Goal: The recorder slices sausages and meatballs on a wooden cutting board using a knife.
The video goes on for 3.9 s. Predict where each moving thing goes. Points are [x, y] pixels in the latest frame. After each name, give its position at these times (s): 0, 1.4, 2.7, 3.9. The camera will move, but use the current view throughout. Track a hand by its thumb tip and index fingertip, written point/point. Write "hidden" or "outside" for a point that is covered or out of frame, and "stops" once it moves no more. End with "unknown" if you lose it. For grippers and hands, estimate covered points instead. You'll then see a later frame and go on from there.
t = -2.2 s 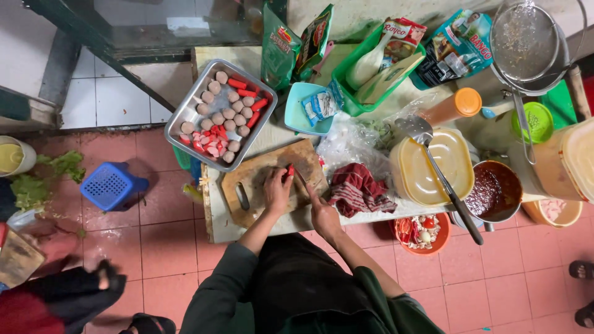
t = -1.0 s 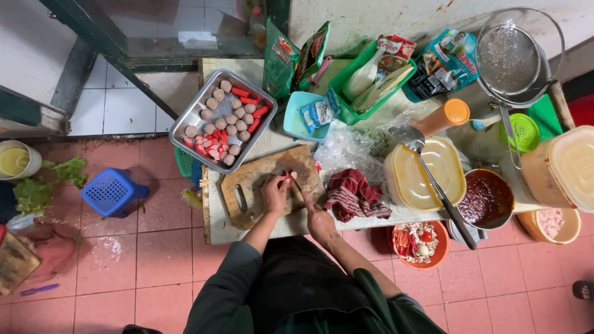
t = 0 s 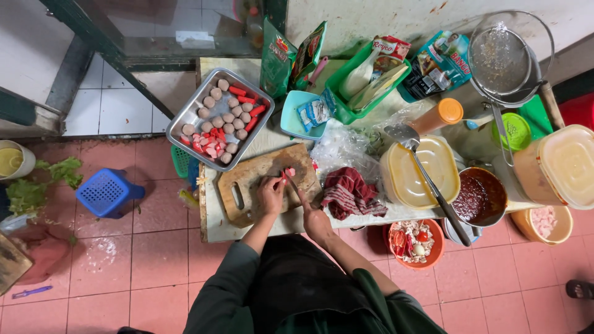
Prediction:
kitchen knife: [296, 190] [293, 194] [326, 187] [308, 183]
red sausage: [257, 110] [257, 110] [257, 110] [277, 136]
left hand: [284, 180]/[281, 178] [285, 183]/[282, 182] [293, 187]/[292, 182] [278, 138]/[273, 130]
right hand: [308, 212]/[302, 188] [305, 211]/[297, 187] [328, 206]/[332, 184] [309, 203]/[314, 181]

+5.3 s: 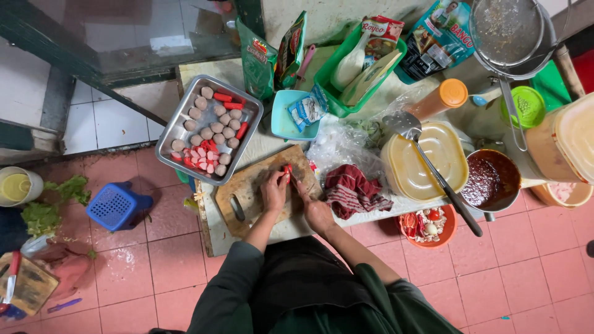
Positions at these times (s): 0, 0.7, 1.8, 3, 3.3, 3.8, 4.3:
kitchen knife: [297, 186] [297, 188] [302, 195] [322, 196] [316, 188] [304, 191] [296, 187]
red sausage: [241, 131] [241, 131] [241, 131] [241, 131] [241, 131] [241, 125] [282, 174]
left hand: [286, 174]/[282, 174] [287, 178]/[285, 175] [287, 180]/[285, 180] [284, 166]/[281, 160] [230, 133]/[227, 127] [245, 134]/[237, 126] [285, 177]/[280, 176]
right hand: [310, 205]/[302, 179] [305, 199]/[296, 174] [314, 213]/[308, 191] [327, 212]/[327, 189] [320, 205]/[321, 184] [312, 212]/[311, 189] [311, 209]/[301, 186]

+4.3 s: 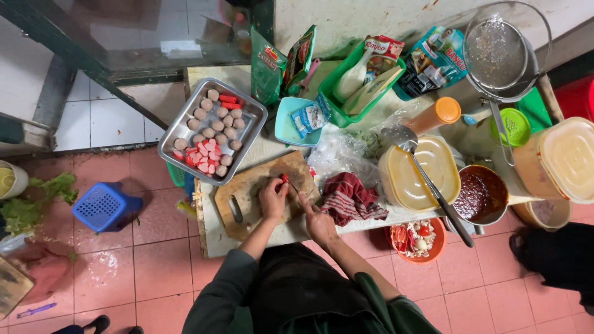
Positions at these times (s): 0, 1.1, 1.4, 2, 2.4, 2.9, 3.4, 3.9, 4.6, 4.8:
kitchen knife: [297, 192] [294, 191] [298, 197] [293, 193] [320, 204] [322, 200] [307, 187] [307, 178] [308, 184] [309, 184]
red sausage: [227, 98] [227, 98] [227, 98] [227, 98] [227, 98] [227, 98] [227, 98] [227, 98] [251, 136] [259, 147]
left hand: [286, 183]/[281, 181] [288, 187]/[283, 184] [287, 187]/[283, 183] [286, 188]/[283, 187] [300, 188]/[287, 174] [295, 183]/[296, 175] [286, 188]/[286, 182] [230, 141]/[229, 129] [236, 107]/[237, 106] [228, 112]/[229, 106]
right hand: [311, 215]/[302, 191] [306, 209]/[297, 186] [310, 216]/[304, 192] [305, 212]/[296, 189] [327, 225]/[324, 202] [327, 218]/[328, 195] [311, 205]/[312, 184] [309, 198]/[312, 175] [311, 205]/[313, 183] [314, 204]/[315, 182]

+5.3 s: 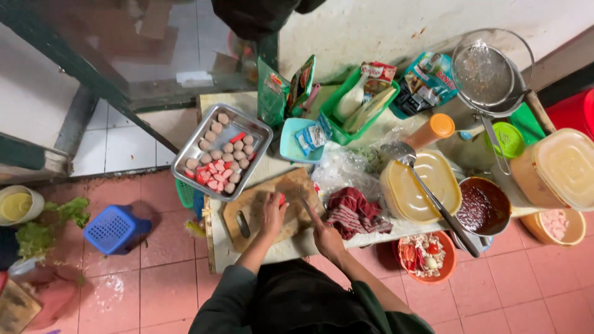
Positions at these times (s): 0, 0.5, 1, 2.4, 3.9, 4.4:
kitchen knife: [308, 210] [297, 209] [296, 207] [294, 210] [336, 208] [336, 206]
left hand: [287, 204]/[281, 198] [286, 201]/[283, 198] [288, 202]/[283, 198] [285, 206]/[283, 203] [308, 205]/[305, 192] [299, 192]/[301, 184]
right hand: [317, 231]/[313, 208] [313, 231]/[302, 207] [311, 225]/[303, 202] [313, 231]/[300, 208] [342, 228]/[341, 206] [341, 226]/[342, 203]

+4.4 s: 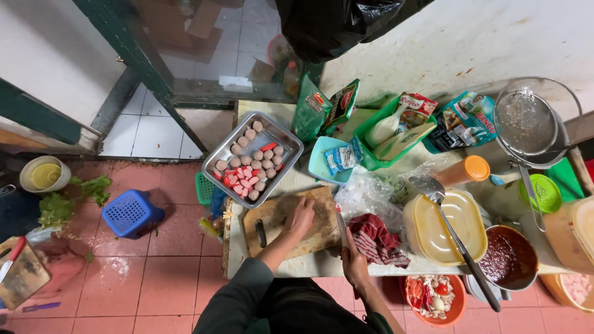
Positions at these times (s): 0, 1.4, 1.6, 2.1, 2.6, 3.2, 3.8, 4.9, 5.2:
kitchen knife: [343, 230] [329, 221] [329, 223] [328, 225] [312, 209] [297, 205] [300, 207] [296, 210] [296, 210]
red sausage: [268, 147] [268, 147] [268, 147] [273, 138] [294, 192] [289, 192] [290, 194] [284, 204] [287, 204]
left hand: [307, 209]/[310, 202] [272, 144]/[268, 138] [274, 150]/[265, 142] [273, 150]/[270, 141] [296, 202]/[291, 195] [290, 197]/[286, 196] [291, 198]/[288, 196] [290, 202]/[286, 202] [291, 205]/[289, 201]
right hand: [344, 251]/[349, 228] [332, 243]/[336, 221] [332, 244]/[335, 221] [332, 250]/[336, 227] [319, 231]/[317, 208] [309, 233]/[303, 205] [311, 231]/[309, 208] [310, 235]/[303, 209] [308, 231]/[302, 205]

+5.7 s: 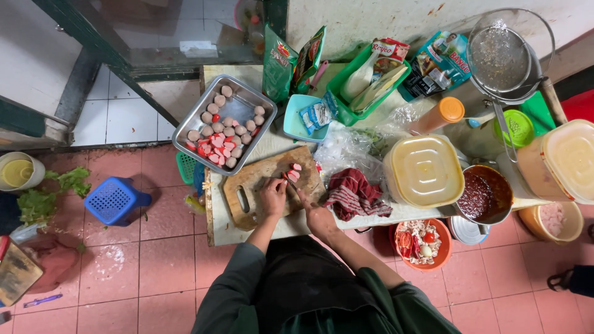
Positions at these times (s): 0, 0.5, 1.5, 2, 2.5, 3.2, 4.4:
kitchen knife: [295, 188] [309, 198] [316, 196] [286, 190] [286, 182] [284, 185] [293, 192]
gray meatball: [240, 130] [240, 130] hidden hidden [276, 174] [277, 174] [282, 181]
left hand: [285, 181]/[283, 181] [286, 180]/[284, 179] [233, 134]/[225, 128] [246, 131]/[246, 123] [277, 178]/[273, 173] [278, 178]/[273, 175] [279, 180]/[278, 178]
right hand: [311, 211]/[300, 187] [319, 218]/[315, 197] [320, 215]/[322, 192] [292, 212]/[292, 185] [302, 205]/[294, 182] [296, 204]/[286, 179] [303, 210]/[298, 187]

